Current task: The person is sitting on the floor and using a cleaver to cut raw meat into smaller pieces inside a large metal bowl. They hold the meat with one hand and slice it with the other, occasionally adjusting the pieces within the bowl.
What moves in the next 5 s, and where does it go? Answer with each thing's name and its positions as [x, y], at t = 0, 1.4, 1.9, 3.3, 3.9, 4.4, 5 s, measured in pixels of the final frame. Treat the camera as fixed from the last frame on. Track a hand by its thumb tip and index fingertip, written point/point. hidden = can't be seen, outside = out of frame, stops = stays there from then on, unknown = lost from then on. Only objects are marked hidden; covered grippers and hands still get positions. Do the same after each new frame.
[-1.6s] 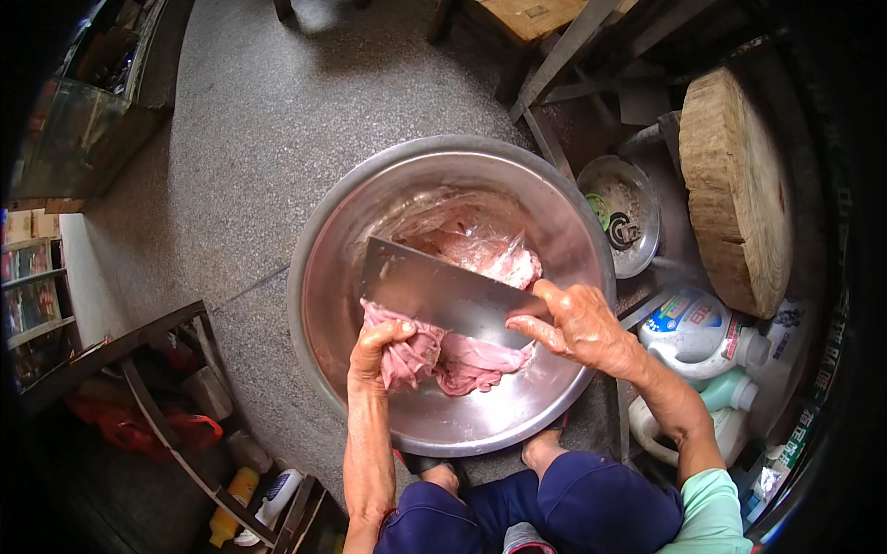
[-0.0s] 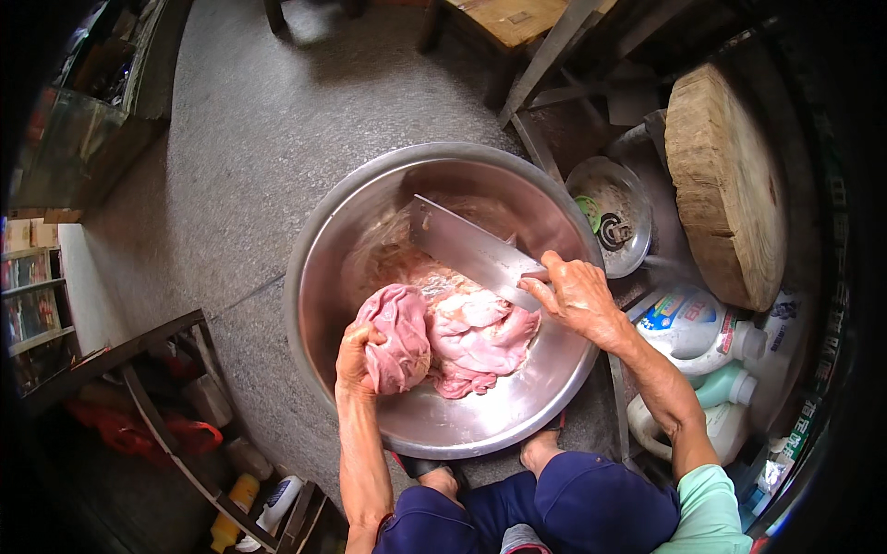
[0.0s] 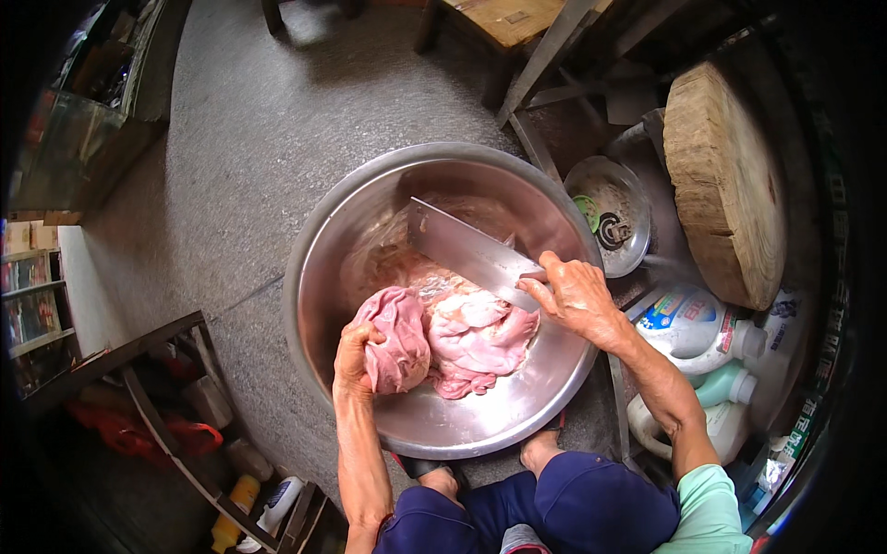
steel cleaver: [475, 255] [460, 281] [465, 263] [446, 289] [486, 259] [501, 258] [463, 280]
wrinkled pink pig stomach: [394, 339] [391, 335] [387, 325] [389, 318] [378, 323] [389, 342] [377, 360]
left hand: [377, 338]/[385, 318] [381, 329]/[378, 299] [361, 310]/[366, 302] [360, 308]/[356, 319] [336, 325]/[341, 339] [333, 346]/[340, 357] [316, 369]/[326, 362]
right hand: [525, 285]/[548, 274] [516, 320]/[525, 299] [520, 308]/[532, 294] [516, 314]/[528, 305] [540, 291]/[557, 286] [548, 284]/[570, 285] [530, 307]/[539, 301]

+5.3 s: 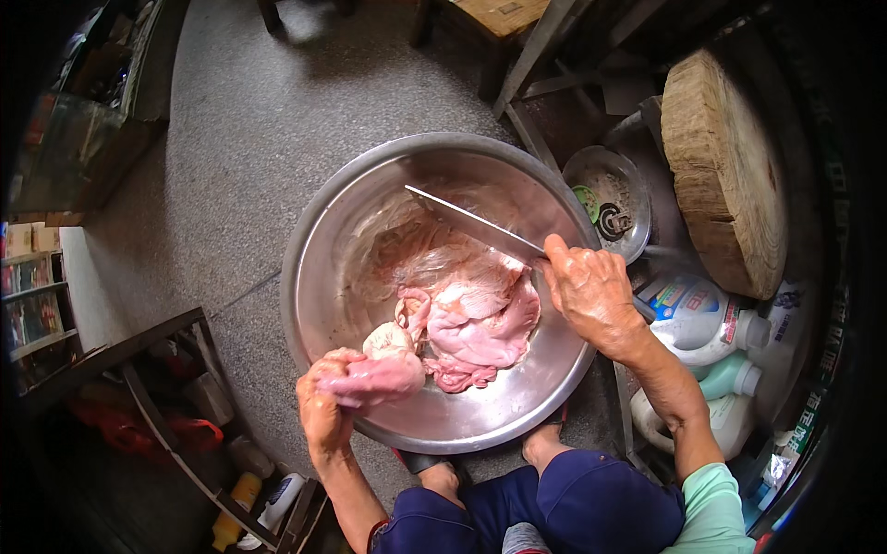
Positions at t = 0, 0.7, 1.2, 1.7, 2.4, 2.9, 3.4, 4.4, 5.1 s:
steel cleaver: [482, 227] [486, 230] [489, 220] [484, 227] [492, 225] [470, 236] [472, 233] [488, 293] [448, 311]
wrinkled pink pig stomach: [377, 370] [418, 372] [418, 372] [418, 372] [418, 372] [418, 372] [418, 372] [372, 408] [359, 372]
clear plastic bag with scraps: [432, 253] [441, 255] [450, 257] [447, 256] [439, 273] [423, 266] [410, 274] [471, 249] [471, 249]
left hand: [341, 375]/[348, 377] [408, 281]/[398, 274] [412, 270]/[408, 266] [426, 276]/[421, 276] [415, 317]/[409, 312] [380, 266]/[384, 273] [334, 274]/[340, 269] [371, 409]/[341, 381] [355, 372]/[324, 362]
right hand: [552, 265]/[559, 262] [561, 268]/[571, 265] [562, 255]/[570, 253] [561, 263]/[572, 257] [552, 259]/[569, 255] [538, 259]/[551, 254] [545, 257]/[561, 253] [548, 313]/[570, 311] [524, 349]/[524, 336]

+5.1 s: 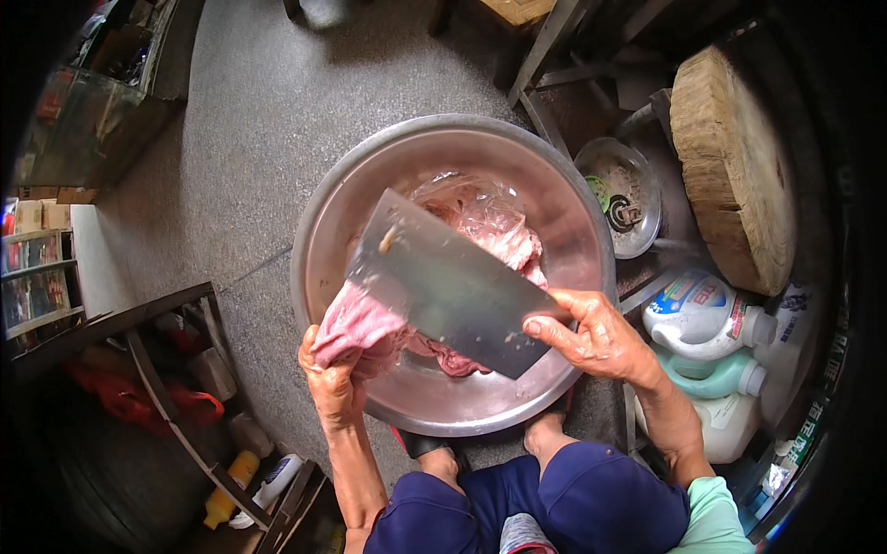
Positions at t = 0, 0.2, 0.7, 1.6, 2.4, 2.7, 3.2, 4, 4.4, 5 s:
steel cleaver: [455, 287] [476, 259] [491, 262] [490, 267] [466, 285] [522, 222] [475, 271] [480, 274] [496, 273] [480, 273]
wrinkled pink pig stomach: [363, 327] [368, 306] [384, 307] [385, 325] [419, 342] [415, 325] [426, 320] stops
left hand: [359, 346]/[329, 335] [349, 328]/[327, 315] [378, 319]/[356, 307] [372, 332]/[367, 294] [400, 338]/[411, 309] [397, 331]/[411, 290] [401, 301]/[413, 284] [407, 305]/[414, 282] [409, 301]/[412, 270] [410, 319]/[417, 290]
right hand: [528, 327]/[529, 316] [539, 297]/[554, 292] [543, 291]/[557, 293] [542, 302]/[552, 296] [539, 309]/[559, 299] [576, 265]/[600, 266] [544, 307]/[568, 300] [557, 314]/[581, 308] [567, 303]/[593, 297] [551, 307]/[578, 301]

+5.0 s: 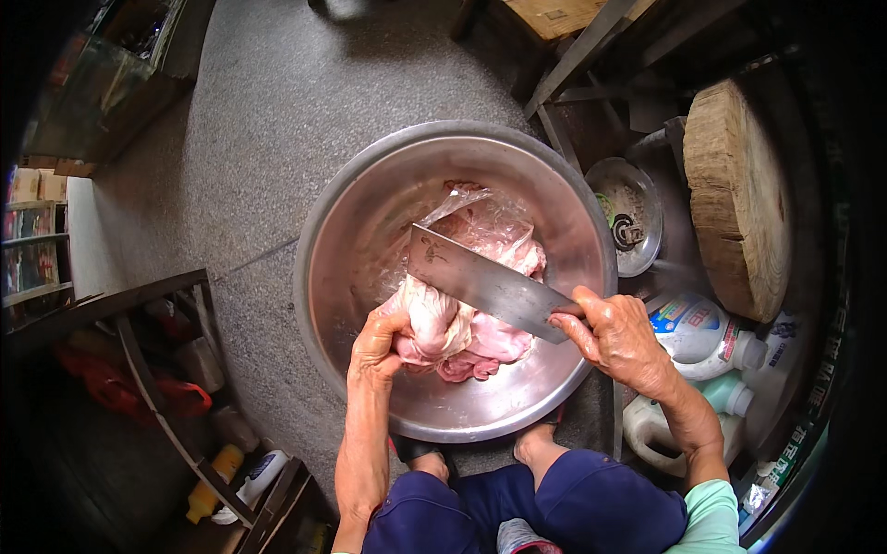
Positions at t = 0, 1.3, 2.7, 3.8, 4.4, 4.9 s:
steel cleaver: [489, 283] [478, 284] [511, 245] [479, 274] [480, 265] [468, 285]
wrinkled pink pig stomach: [430, 323] [432, 320] [424, 322] [422, 319] [421, 327] [406, 329]
left hand: [412, 323]/[420, 294] [427, 308]/[430, 292] [407, 321]/[420, 286] [391, 312]/[412, 296] [407, 345]/[418, 307] [390, 320]/[401, 312]
right hand: [557, 321]/[584, 317] [534, 322]/[553, 315] [571, 289]/[594, 284] [541, 317]/[562, 310] [543, 314]/[549, 298] [541, 340]/[540, 316]

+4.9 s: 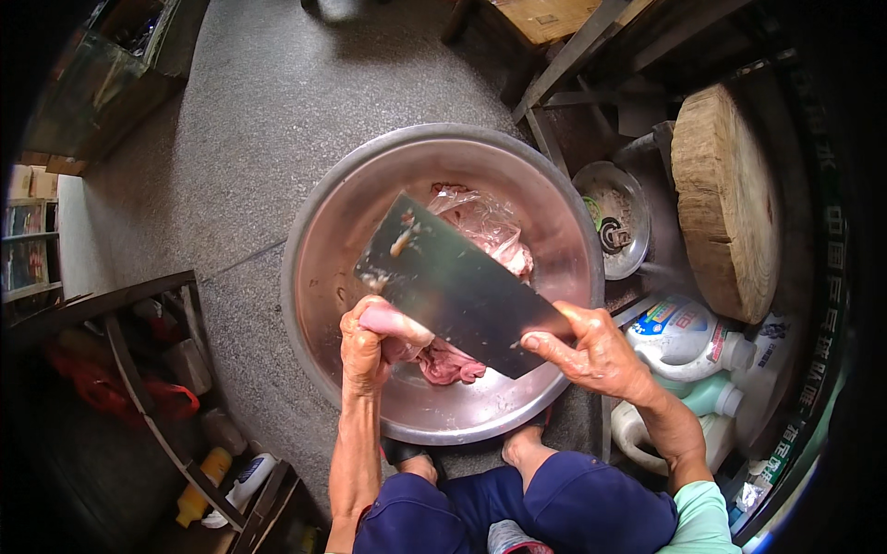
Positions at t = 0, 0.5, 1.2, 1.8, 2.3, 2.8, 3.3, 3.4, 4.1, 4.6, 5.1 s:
steel cleaver: [457, 287] [498, 264] [494, 277] [497, 275] [493, 279] [510, 261] [514, 255] [523, 258] [462, 217] [477, 218] [488, 251]
wrinkled pink pig stomach: [395, 330] [395, 316] [389, 324] [371, 361] [376, 366] [398, 342] stops
smooth pale pink pig stomach: [452, 363] [452, 363] [452, 363] [452, 363] [452, 363] [452, 363] [452, 363] [452, 363] [452, 363] [505, 311] [480, 384]
clear plastic bag with scraps: [480, 226] [480, 226] [480, 226] [480, 226] [480, 226] [480, 226] [422, 247] [415, 248] [427, 267] stops
left hand: [380, 321]/[390, 313] [379, 317]/[379, 309] [353, 345]/[355, 349] [342, 339]/[337, 364] [310, 375]/[309, 391] [436, 352]/[435, 345] [363, 272]/[370, 281] [343, 274]/[353, 285] [411, 306]/[387, 283] [478, 322]/[472, 300] [469, 399]/[484, 379]
right hand: [529, 341]/[529, 318] [541, 316]/[542, 303] [540, 314]/[543, 306] [546, 322]/[537, 317] [538, 319]/[546, 315] [548, 293]/[558, 299] [556, 283]/[568, 287] [568, 286]/[581, 289] [532, 250]/[539, 244] [549, 254]/[565, 246] [560, 283]/[570, 272]

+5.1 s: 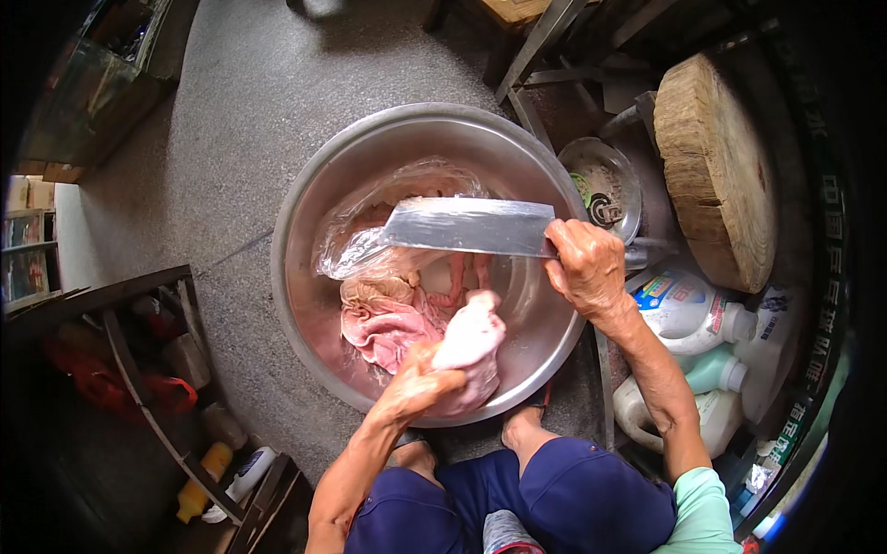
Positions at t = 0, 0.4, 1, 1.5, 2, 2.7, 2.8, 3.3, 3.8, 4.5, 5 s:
steel cleaver: [474, 227] [498, 258] [440, 266] [438, 289] [419, 270] [514, 244] [516, 243] [503, 245] [470, 262] stops
smooth pale pink pig stomach: [467, 355] [396, 361] [411, 337] [411, 337] [411, 337] [460, 325] [461, 325] [446, 361] [420, 363] [434, 360] [403, 368]
clear plastic bag with scraps: [377, 231] [377, 231] [377, 231] [403, 214] [407, 217] [396, 225] stops
left hand: [461, 377]/[476, 357] [378, 392]/[385, 372] [387, 292]/[381, 309] [350, 247]/[362, 244] [332, 243]/[351, 237] [420, 348]/[442, 316] [415, 347]/[432, 323] [424, 373]/[436, 356] [393, 319]/[429, 319] [361, 333]/[394, 320] [353, 354]/[358, 306]
right hand: [548, 255]/[556, 242] [581, 292]/[577, 276] [486, 298]/[483, 302] [486, 323]/[484, 328] [501, 320]/[484, 289] [560, 282]/[566, 286] [557, 283]/[565, 283] [542, 294]/[550, 275] [457, 337]/[436, 322] [477, 330]/[450, 312] [479, 361]/[449, 340]

